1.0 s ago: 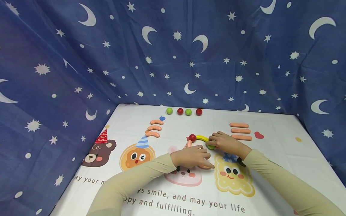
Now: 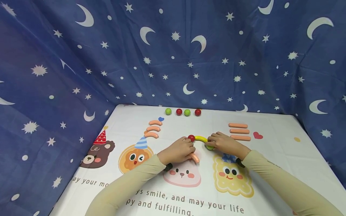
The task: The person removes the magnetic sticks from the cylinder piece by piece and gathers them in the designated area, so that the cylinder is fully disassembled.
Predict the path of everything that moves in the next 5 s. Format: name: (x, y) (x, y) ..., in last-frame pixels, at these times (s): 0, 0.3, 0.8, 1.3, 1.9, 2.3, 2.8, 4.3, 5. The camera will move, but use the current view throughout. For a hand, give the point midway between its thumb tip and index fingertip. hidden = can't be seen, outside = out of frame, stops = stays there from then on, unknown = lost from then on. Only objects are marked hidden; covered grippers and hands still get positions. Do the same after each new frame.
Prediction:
curved pink magnetic stick: (193, 157) (179, 146) (157, 141) (150, 141) stops
left hand: (191, 154) (177, 146) (155, 140) (150, 139) (150, 138) (160, 140) (186, 144) (197, 137) (197, 136)

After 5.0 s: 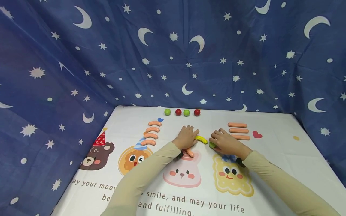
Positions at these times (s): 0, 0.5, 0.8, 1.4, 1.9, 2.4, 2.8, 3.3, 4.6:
green magnetic ball: (212, 144) (214, 144) (214, 137) (209, 113) (205, 113) stops
left hand: (196, 136) (190, 136) (191, 137) (192, 138) (191, 138) (191, 138) (191, 138) (191, 138) (192, 142)
right hand: (211, 145) (212, 144) (213, 138) (209, 116) (205, 113) (205, 114) (207, 113) (205, 125) (195, 141)

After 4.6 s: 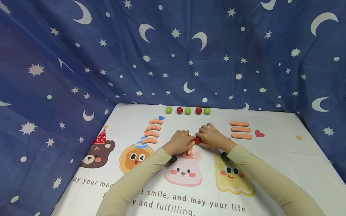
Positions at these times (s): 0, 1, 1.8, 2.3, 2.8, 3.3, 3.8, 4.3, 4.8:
curved pink magnetic stick: (190, 148) (187, 141) (172, 130) (155, 139) (147, 145) stops
left hand: (193, 141) (182, 140) (166, 132) (151, 139) (143, 145) (145, 145) (148, 144) (160, 140) (192, 139)
right hand: (197, 140) (199, 141) (207, 141) stops

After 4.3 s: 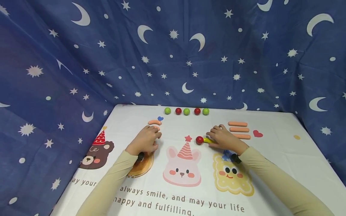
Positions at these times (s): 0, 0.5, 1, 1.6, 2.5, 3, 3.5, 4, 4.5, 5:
curved yellow magnetic stick: (209, 141) (209, 140) (205, 141) (206, 140) (199, 144) (199, 144) (199, 145) (195, 148) (192, 141) (192, 138)
red magnetic ball: (200, 140) (200, 143) (206, 150) (206, 151) (208, 144) stops
left hand: (158, 141) (190, 139) (201, 147) (205, 145) (197, 142) (197, 142) (195, 144) (192, 146) (190, 140) (188, 137)

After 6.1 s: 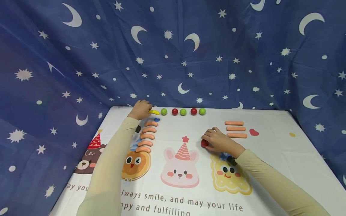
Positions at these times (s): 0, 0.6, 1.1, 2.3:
red magnetic ball: (204, 143) (205, 143) (204, 143) (210, 114)
left hand: (151, 113) (149, 118) (150, 118) (180, 144)
right hand: (203, 143) (204, 143) (203, 143) (210, 115)

